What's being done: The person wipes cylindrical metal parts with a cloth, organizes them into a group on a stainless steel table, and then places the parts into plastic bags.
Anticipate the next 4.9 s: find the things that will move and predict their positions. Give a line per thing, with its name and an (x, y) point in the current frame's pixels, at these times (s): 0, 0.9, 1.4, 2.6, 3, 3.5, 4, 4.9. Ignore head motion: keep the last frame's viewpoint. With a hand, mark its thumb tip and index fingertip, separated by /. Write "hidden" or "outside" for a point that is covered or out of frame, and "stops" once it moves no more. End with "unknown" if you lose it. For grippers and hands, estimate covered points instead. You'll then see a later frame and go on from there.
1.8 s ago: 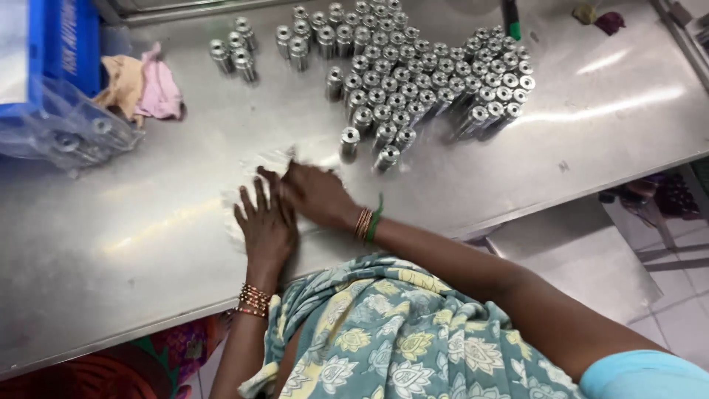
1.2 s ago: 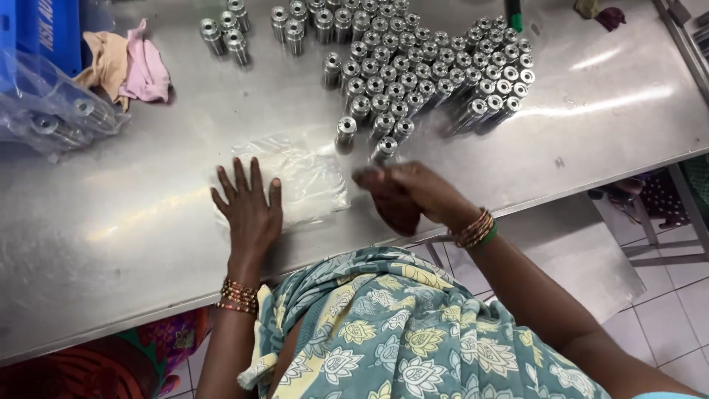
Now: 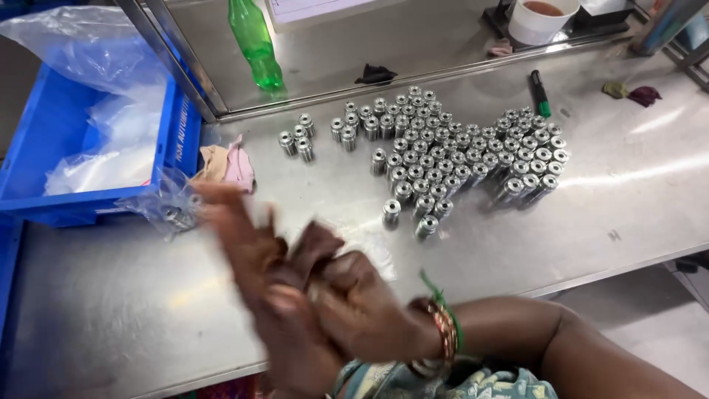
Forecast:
dark brown cloth: (309, 253) (227, 301) (343, 206) (263, 224) (217, 169) (241, 160) stops
left hand: (277, 287)/(219, 219) (277, 261)/(304, 219) (230, 245)/(265, 208) (227, 279)/(247, 260) (303, 273)/(296, 269) (386, 272)/(362, 251) (364, 267)/(362, 270) (369, 265)/(358, 271)
right hand: (292, 218)/(276, 235) (256, 284)/(267, 275) (355, 153)/(327, 181) (252, 218)/(261, 218) (268, 154)/(279, 148) (429, 230)/(436, 217) (417, 233)/(422, 213) (418, 234)/(425, 216)

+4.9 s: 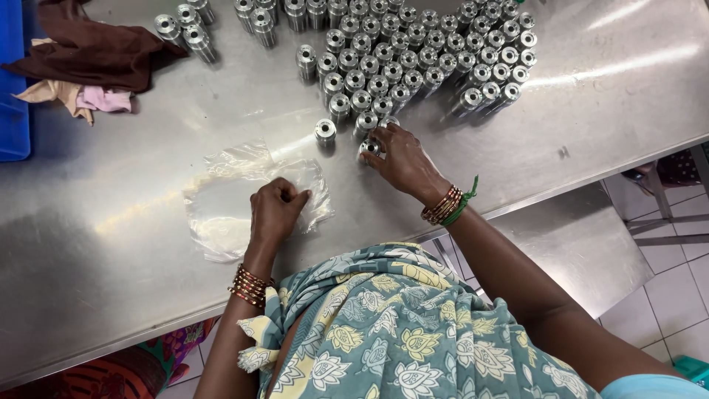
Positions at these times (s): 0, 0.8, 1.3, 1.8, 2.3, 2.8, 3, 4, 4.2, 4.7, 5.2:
metal cylinder: (370, 149) (296, 183) (241, 196) (167, 210) (133, 205) (105, 201) (105, 201) hidden hidden hidden hidden
metal cylinder: (325, 134) (325, 134) (325, 134) (325, 134) (325, 134) (325, 134) (325, 134) (331, 172) (307, 188) (244, 188) (166, 188)
clear plastic bag: (255, 199) (249, 203) (230, 202) (138, 232) (82, 229) (39, 203) (39, 203) hidden hidden hidden hidden
clear plastic bag: hidden hidden hidden hidden hidden (258, 205) (258, 205) (254, 201) (251, 203) (243, 207) (146, 187)
left hand: (308, 195)/(295, 203) (279, 183)/(285, 197) (205, 185)/(214, 198) (81, 232)/(105, 238) (275, 230)/(267, 229) (328, 222)/(300, 194) (328, 219)/(304, 197) (297, 195)/(297, 211) (290, 193)/(295, 208) (228, 196)/(234, 215) (111, 233)/(135, 246)
right hand: (363, 157)/(371, 135) (305, 173)/(306, 176) (273, 187)/(278, 163) (171, 213)/(180, 206) (53, 203)/(68, 200) (305, 112)/(307, 95) (369, 143)/(372, 130) (345, 166)/(342, 168) (319, 175)/(316, 183) (265, 194)/(265, 178) (172, 196)/(187, 200)

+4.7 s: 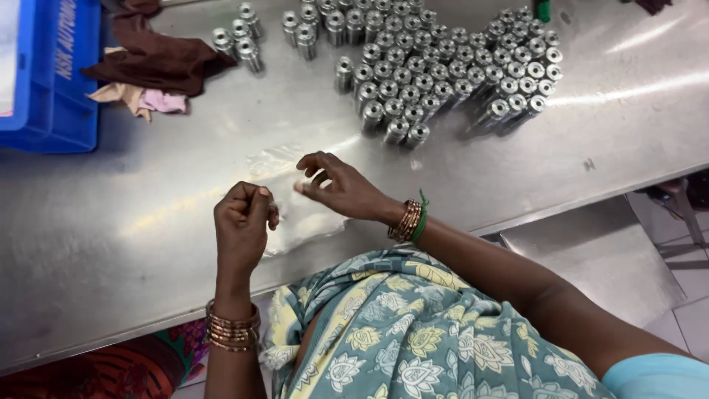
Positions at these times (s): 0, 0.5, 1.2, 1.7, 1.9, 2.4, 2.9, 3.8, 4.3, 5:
metal cylinder: (277, 184) (209, 182) (173, 189) stops
metal cylinder: (371, 116) (371, 116) (371, 117) (372, 117) (371, 139) (378, 153) (360, 175) (332, 193) (316, 191) (288, 188)
clear plastic bag: (282, 199) (194, 179) (144, 160) stops
clear plastic bag: hidden hidden (288, 206) (291, 200) (287, 199) (287, 199) (286, 199) (282, 203) (269, 203) (272, 191)
left hand: (268, 191)/(271, 208) (165, 218)/(184, 231) (352, 213)/(327, 192) (328, 209)/(327, 212) (331, 206)/(322, 216) (321, 190)/(309, 218) (327, 203)/(322, 207) (319, 202)/(321, 206) (301, 193)/(302, 203) (243, 188)/(249, 200)
right hand: (301, 190)/(299, 177) (215, 190)/(227, 194) (365, 113)/(373, 94) (362, 129)/(372, 114) (361, 150)/(371, 142) (370, 156)/(382, 154) (367, 170)/(370, 170) (346, 183)/(343, 188) (311, 191)/(312, 202) (284, 187)/(275, 176)

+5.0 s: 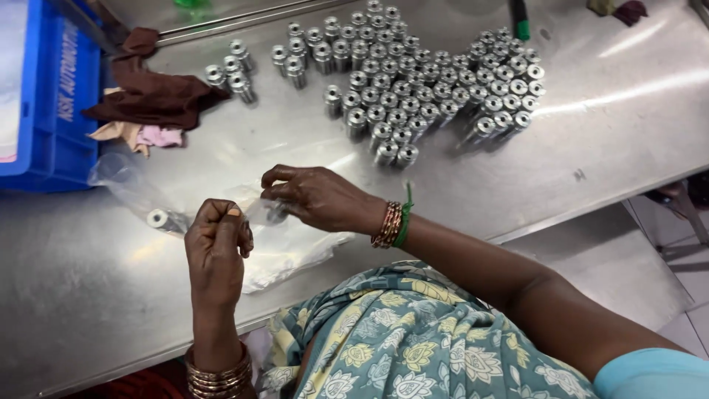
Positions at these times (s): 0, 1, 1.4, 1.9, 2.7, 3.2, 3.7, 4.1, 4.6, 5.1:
metal cylinder: (277, 209) (212, 190) stops
metal cylinder: (384, 153) (384, 153) (384, 153) (393, 144) (387, 157) (315, 205) (278, 209) (239, 214) (238, 206) (265, 214)
clear plastic bag: (261, 213) (181, 192) stops
clear plastic bag: hidden (280, 229) (282, 222) (282, 224) (282, 222) (269, 234) (245, 236) (241, 218) (238, 213) (253, 217)
left hand: (232, 211)/(238, 223) (328, 243)/(318, 222) (326, 227)/(320, 234) (338, 246)/(311, 228) (310, 230)/(300, 253) (301, 222)/(303, 232) (276, 213)/(278, 233) (225, 202)/(231, 219) (209, 191)/(214, 201) (231, 206)/(238, 218)
right hand: (273, 208)/(264, 198) (346, 134)/(352, 117) (386, 146)/(401, 139) (381, 156)/(388, 138) (378, 166)/(384, 148) (327, 197)/(324, 201) (279, 210)/(284, 226) (288, 202)/(292, 189) (287, 230)/(283, 190) (265, 229)/(261, 212)

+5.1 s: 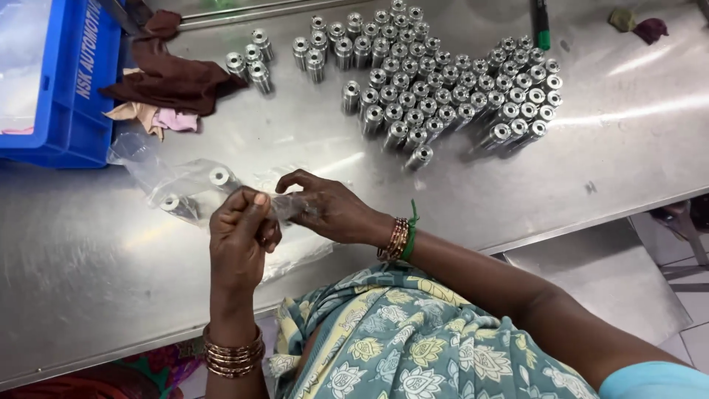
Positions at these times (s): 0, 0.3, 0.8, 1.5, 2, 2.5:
metal cylinder: (292, 206) (293, 172) (273, 164) (248, 155) (248, 155) hidden
metal cylinder: (371, 120) (371, 120) (371, 120) (382, 122) (382, 164) (384, 178)
clear plastic bag: (281, 208) (275, 169) (203, 147) (220, 132) stops
left hand: (256, 195)/(262, 208) (192, 197)/(214, 212) (341, 247)/(314, 221) (332, 237)/(325, 243) (334, 243)/(312, 220) (325, 240)/(321, 238)
right hand: (285, 221)/(281, 205) (277, 169)/(282, 164) (207, 132)/(222, 138) (380, 132)/(390, 109) (381, 172)/(385, 160) (379, 187)/(391, 175)

